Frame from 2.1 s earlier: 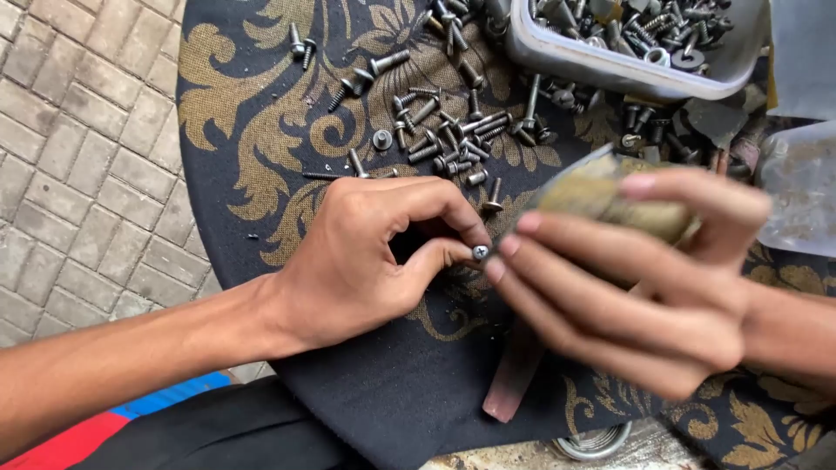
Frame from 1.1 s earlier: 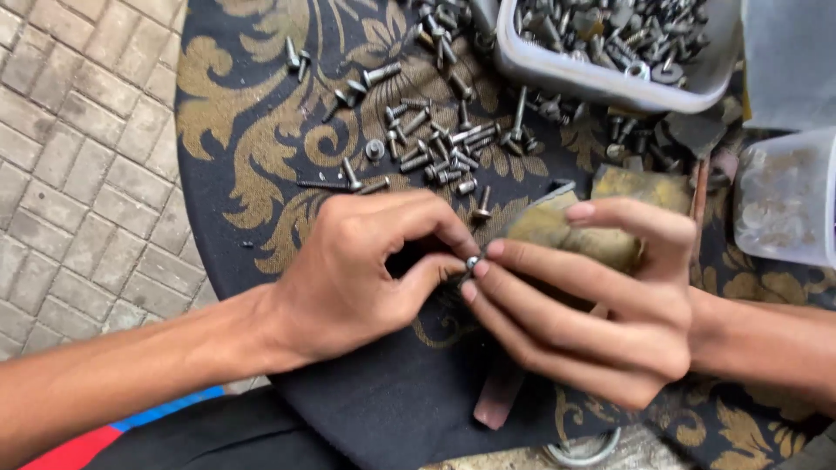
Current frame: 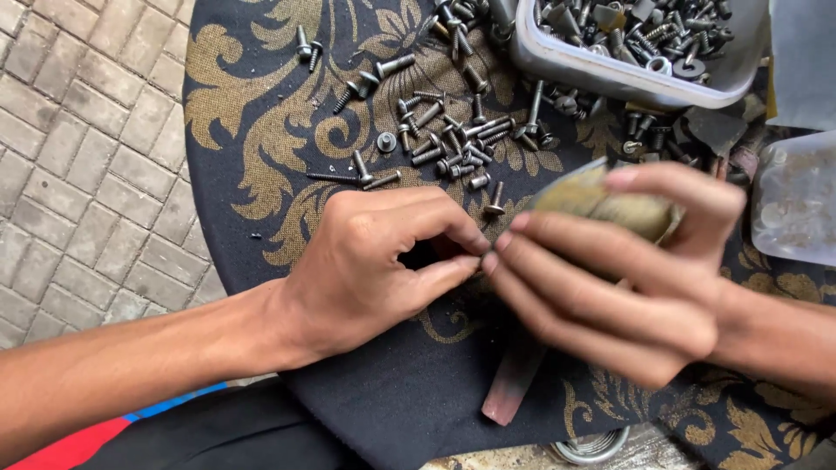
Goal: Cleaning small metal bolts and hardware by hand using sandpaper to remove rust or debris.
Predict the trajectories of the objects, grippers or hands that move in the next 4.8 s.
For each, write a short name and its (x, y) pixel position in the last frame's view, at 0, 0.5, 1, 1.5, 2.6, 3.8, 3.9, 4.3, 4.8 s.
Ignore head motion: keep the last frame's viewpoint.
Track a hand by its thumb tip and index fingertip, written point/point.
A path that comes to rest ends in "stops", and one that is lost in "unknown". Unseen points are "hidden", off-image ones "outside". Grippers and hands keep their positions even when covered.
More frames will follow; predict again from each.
small silver screw: (486, 250) (486, 248) (489, 251) (489, 261) (503, 258) (515, 260) (517, 259) stops
worn yellowish folded sandpaper: (594, 219) (590, 220) (616, 220) (595, 242) (606, 225) (575, 244) (597, 245) (590, 240) (593, 232)
left hand: (486, 258)/(475, 250) (480, 246)/(478, 240) (489, 250)/(483, 242) (483, 253)/(477, 250) (502, 253)/(505, 245) (505, 262)/(505, 249) (507, 261)/(507, 248) (505, 253)/(508, 245) (506, 253)/(508, 249)
right hand: (520, 261)/(492, 259) (484, 418)/(484, 272) (534, 251)/(504, 228) (532, 252)/(540, 253) (552, 247)/(532, 219) (543, 279)/(528, 249) (569, 263)/(549, 235) (562, 266)/(542, 245) (587, 291)/(546, 234)

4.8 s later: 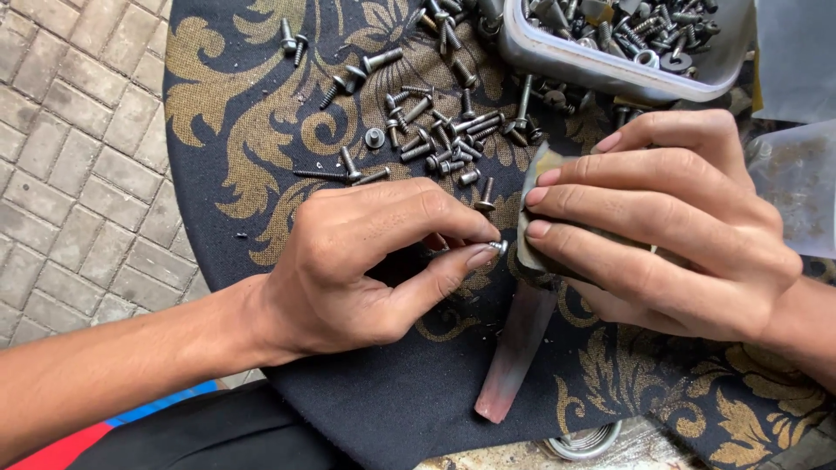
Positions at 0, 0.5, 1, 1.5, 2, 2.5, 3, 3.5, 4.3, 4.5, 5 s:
worn yellowish folded sandpaper: (575, 225) (592, 223) (592, 239) (566, 227) (592, 231) (551, 255) (540, 245) (542, 241) (547, 245) stops
left hand: (489, 247)/(490, 243) (487, 246)/(486, 237) (489, 244)/(488, 236) (485, 240)/(492, 230) (487, 239)/(489, 227) (488, 240)/(484, 230) (482, 246)/(481, 245) (479, 243)/(472, 244) (478, 253)/(469, 257) (476, 254)/(468, 255) (478, 258)/(469, 262)
right hand: (569, 285)/(529, 228) (561, 268)/(540, 233) (547, 254)/(523, 228) (547, 249)/(538, 224) (589, 258)/(518, 213) (517, 294)/(491, 273) (498, 304)/(479, 287) (498, 276)/(482, 275) (500, 283)/(482, 282) (510, 305)/(477, 291) (498, 289)/(474, 294)

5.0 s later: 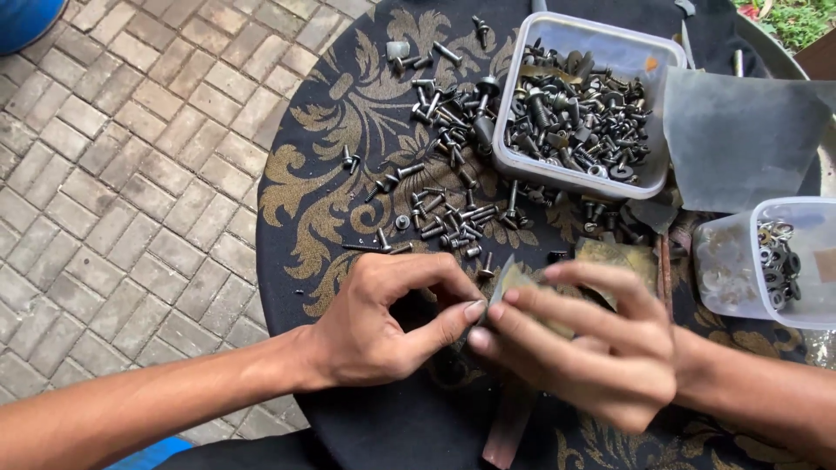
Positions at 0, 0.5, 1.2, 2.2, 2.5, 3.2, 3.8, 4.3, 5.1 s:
small silver screw: hidden hidden (487, 312) (480, 319) (478, 322) hidden hidden (492, 296) (498, 255)
worn yellowish folded sandpaper: (525, 303) (528, 304) (534, 303) (533, 290) (538, 305) (544, 304) (549, 303) (548, 291) (580, 273)
left hand: (478, 307)/(472, 311) (478, 317)/(475, 319) (480, 316)/(477, 318) (475, 307)/(472, 310) (478, 322)/(481, 323) (481, 303)/(474, 306) (484, 310)/(478, 317) (483, 298)/(477, 300) (496, 254)/(487, 270)
right hand: (494, 333)/(476, 335) (495, 339)/(479, 331) (498, 334)/(488, 334) (487, 319)/(488, 320) (495, 331)/(492, 323) (501, 348)/(477, 330) (513, 355)/(483, 344) (509, 331)/(495, 323) (544, 258)/(553, 246)

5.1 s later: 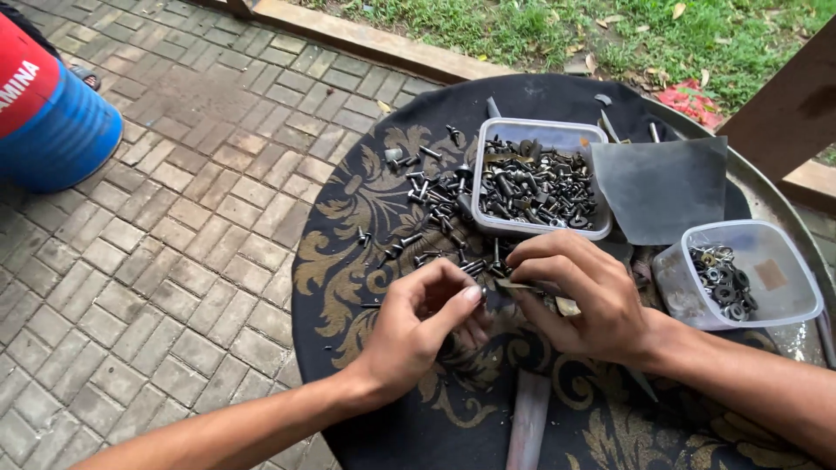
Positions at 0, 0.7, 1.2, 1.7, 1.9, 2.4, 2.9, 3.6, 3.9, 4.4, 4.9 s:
worn yellowish folded sandpaper: (542, 295) (508, 313) (507, 284) (507, 303) (504, 298) (511, 296) (511, 300) (515, 304) (516, 293) (508, 299) (502, 315)
left hand: (478, 290)/(475, 305) (479, 309)/(477, 314) (476, 300)/(473, 304) (475, 302)/(471, 307) (474, 302)/(472, 310) (474, 306)/(470, 312) (475, 305)/(469, 313) (478, 307)/(469, 315) (478, 305)/(469, 311) stops
right hand: (514, 288)/(518, 278) (509, 321)/(506, 301) (527, 328)/(494, 306) (517, 356)/(479, 335) (512, 349)/(481, 326) (504, 340)/(478, 320) (500, 330)/(479, 323) (508, 340)/(483, 325) (511, 328)/(486, 317) (509, 339)/(479, 324) (500, 356)/(474, 338)

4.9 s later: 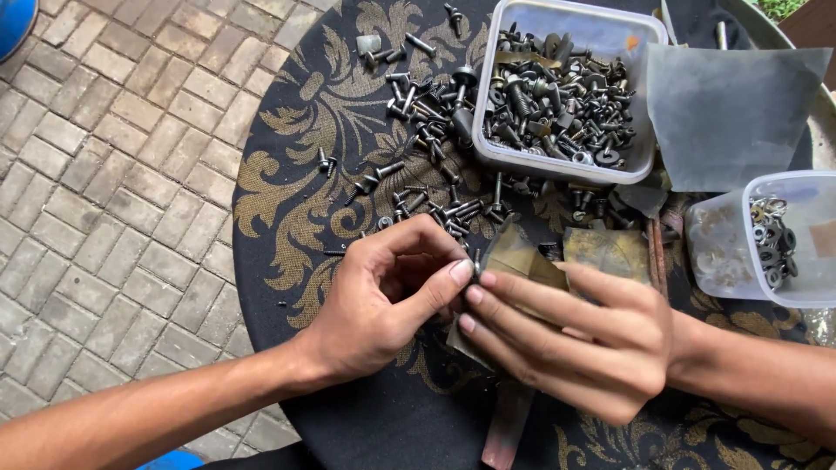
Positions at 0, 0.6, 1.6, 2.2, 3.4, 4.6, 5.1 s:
small silver screw: (474, 266) (474, 266) (476, 270) (476, 267) (478, 280) stops
worn yellowish folded sandpaper: (507, 294) (526, 271) (521, 281) (513, 287) (508, 315) (510, 298) (526, 295)
right hand: (501, 351)/(466, 320) (502, 307)/(477, 300) (508, 316)/(480, 313) (512, 339)/(486, 315) (494, 344)/(484, 331) (491, 310)/(485, 315) (515, 326)/(496, 308)

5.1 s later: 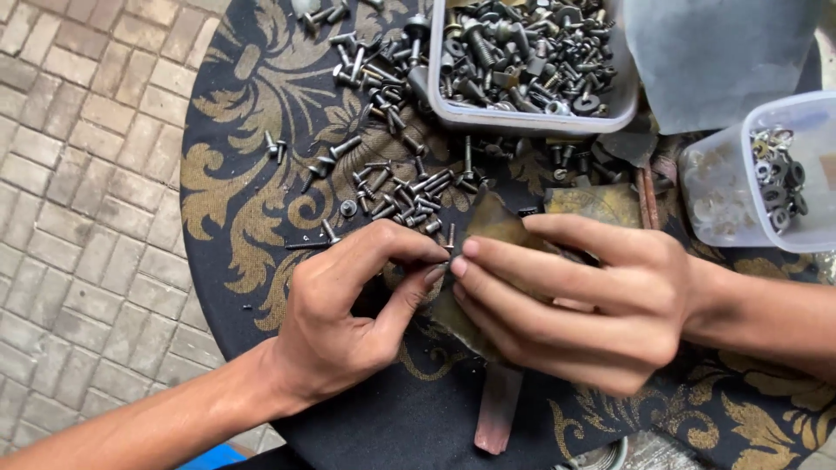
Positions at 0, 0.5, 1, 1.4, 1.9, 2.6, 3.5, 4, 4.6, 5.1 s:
worn yellowish folded sandpaper: (491, 274) (515, 282) (526, 285) (501, 300) (490, 297) (487, 283) (502, 261) (493, 264) (484, 275) (481, 281)
right hand: (479, 311)/(461, 292) (524, 337)/(483, 307) (527, 334)/(484, 302) (513, 352)/(472, 317) (483, 341)/(464, 317) (481, 315)/(460, 301) (490, 288)/(465, 284) (471, 294)/(456, 288) (474, 309)/(462, 293) (463, 306)/(462, 304)

